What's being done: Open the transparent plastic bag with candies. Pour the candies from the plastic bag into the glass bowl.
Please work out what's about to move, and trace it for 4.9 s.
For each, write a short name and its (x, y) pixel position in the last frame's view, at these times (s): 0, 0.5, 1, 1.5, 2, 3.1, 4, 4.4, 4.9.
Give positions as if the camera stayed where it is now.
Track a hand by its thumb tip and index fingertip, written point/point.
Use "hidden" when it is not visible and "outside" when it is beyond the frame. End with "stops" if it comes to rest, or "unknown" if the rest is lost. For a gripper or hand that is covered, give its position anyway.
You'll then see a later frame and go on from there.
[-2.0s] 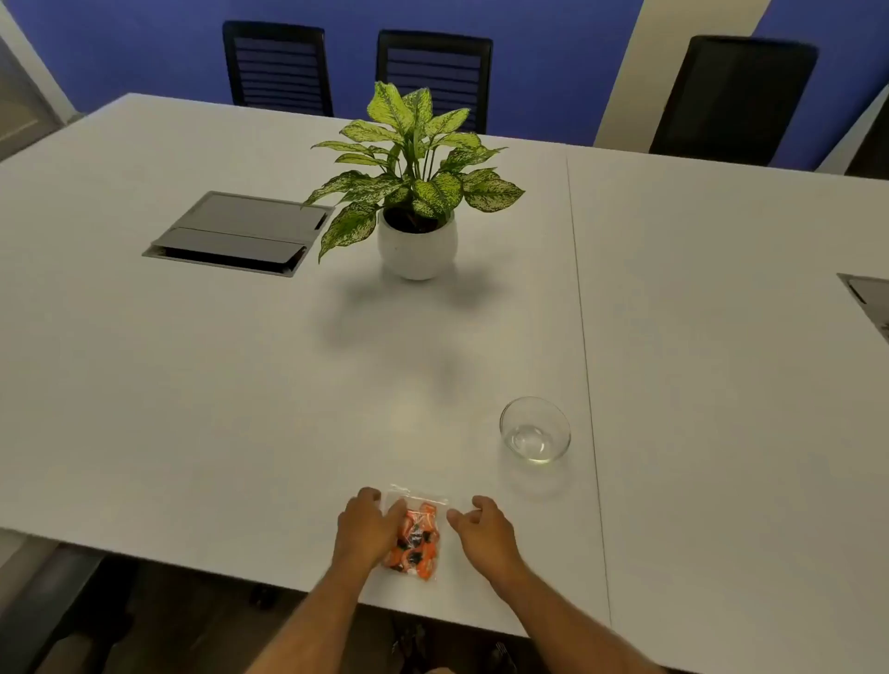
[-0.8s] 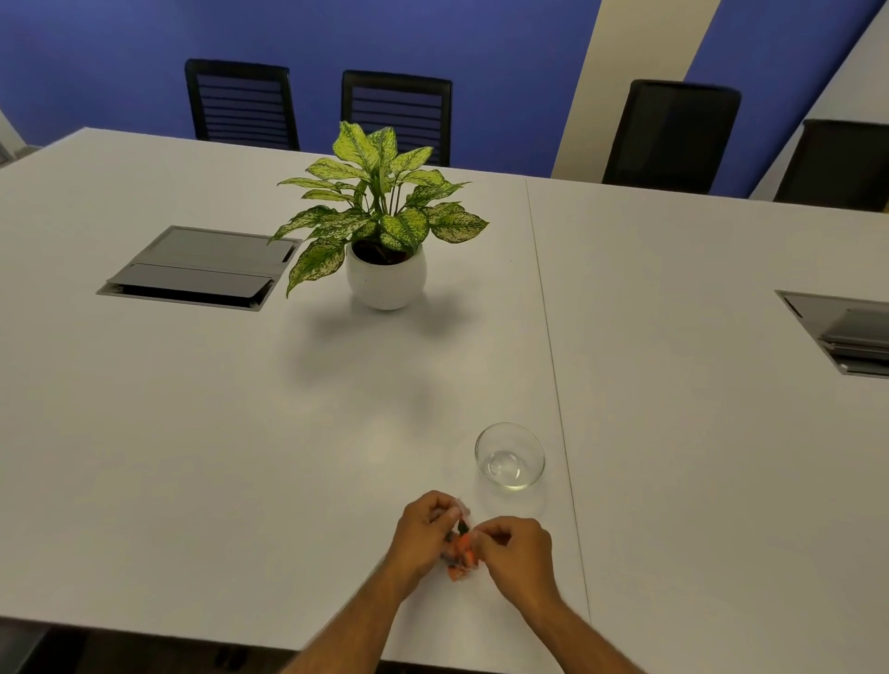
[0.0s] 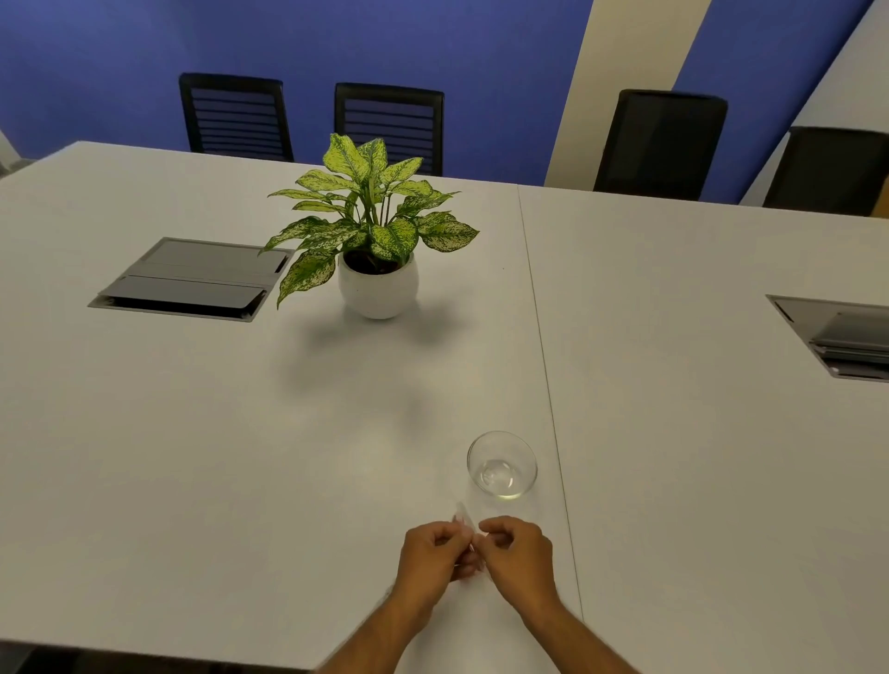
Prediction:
transparent plastic bag: (467, 542) (464, 543) (475, 541) (476, 542) (469, 539) (506, 487) (539, 455) (518, 448) (515, 445)
orange and black candies: (468, 563) (466, 564) (481, 561) (476, 546) (466, 547) (504, 492) (549, 454) (494, 466) (495, 468)
left hand: (468, 529)/(480, 542) (466, 529)/(475, 544) (471, 531)/(470, 550) (470, 530)/(457, 546) (490, 594)/(458, 495) (545, 511)/(517, 453) (460, 511)/(426, 479) (461, 511)/(433, 465) (462, 511)/(429, 464)
right hand: (474, 536)/(478, 529) (474, 526)/(471, 535) (493, 516)/(492, 534) (477, 531)/(488, 541) (456, 537)/(487, 506) (519, 459)/(482, 466) (525, 443)/(541, 440) (512, 434)/(524, 422) (513, 430)/(523, 415)

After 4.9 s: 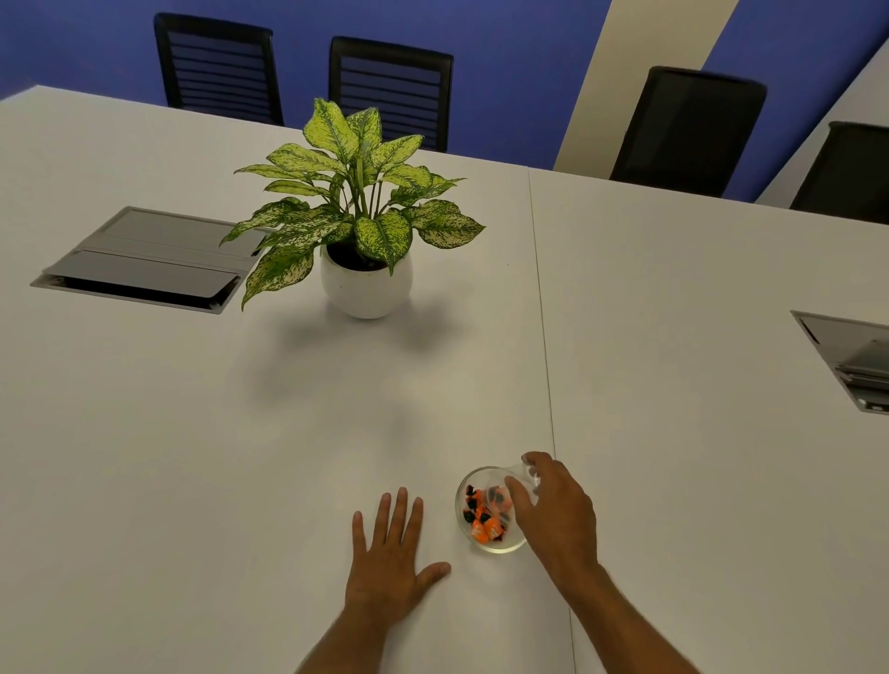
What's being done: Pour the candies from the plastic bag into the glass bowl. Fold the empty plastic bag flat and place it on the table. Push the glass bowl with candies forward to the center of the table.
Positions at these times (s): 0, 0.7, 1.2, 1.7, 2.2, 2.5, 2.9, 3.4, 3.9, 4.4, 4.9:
transparent plastic bag: (513, 491) (495, 529) (471, 576) (432, 608) (425, 619) (404, 630) (379, 665) (383, 639) (383, 639) (383, 639) hidden
orange and black candies: (488, 516) (488, 516) (488, 516) (488, 516) (488, 516) (488, 516) (488, 516) (488, 516) (488, 516) (495, 512) (503, 416)
glass bowl: (495, 509) (495, 509) (495, 509) (495, 509) (495, 509) (495, 509) (495, 509) (495, 509) (495, 509) (497, 508) (505, 412)
left hand: (446, 562)/(412, 499) (444, 472)/(461, 494) (440, 503)/(450, 527) (392, 528)/(406, 549) (392, 534)/(405, 551) (376, 555)/(383, 569) (342, 615)/(353, 608) (350, 609)/(330, 594) (438, 518)/(422, 502) (487, 486)/(489, 489) (495, 387)/(488, 391)
right hand: (512, 477)/(524, 457) (503, 500)/(522, 486) (511, 506)/(496, 529) (489, 538)/(472, 549) (478, 547)/(469, 550) (443, 617)/(442, 607) (421, 659)/(436, 651) (425, 640)/(450, 622) (558, 512)/(540, 514) (553, 494)/(512, 490) (552, 395)/(522, 399)

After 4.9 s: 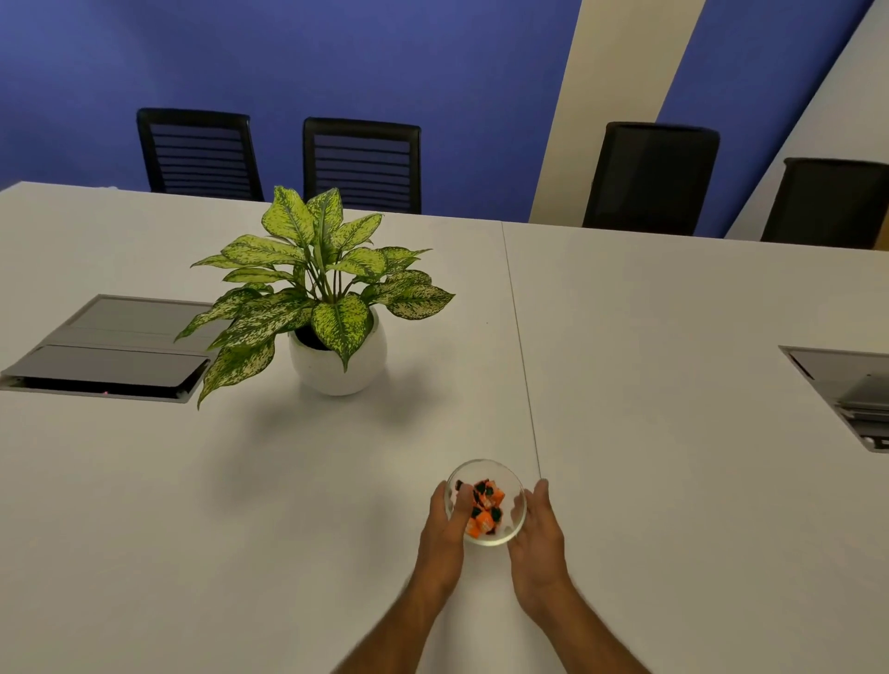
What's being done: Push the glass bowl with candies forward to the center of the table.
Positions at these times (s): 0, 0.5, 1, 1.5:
orange and black candies: (483, 507) (479, 406) (482, 377) (479, 377)
glass bowl: (486, 502) (481, 401) (482, 375) (479, 376)
left hand: (469, 480)/(466, 477) (465, 373)/(464, 382) (468, 346)/(463, 361) (467, 346)/(458, 362)
right hand: (533, 483)/(505, 482) (517, 376)/(509, 387) (511, 350)/(507, 360) (507, 349)/(503, 362)

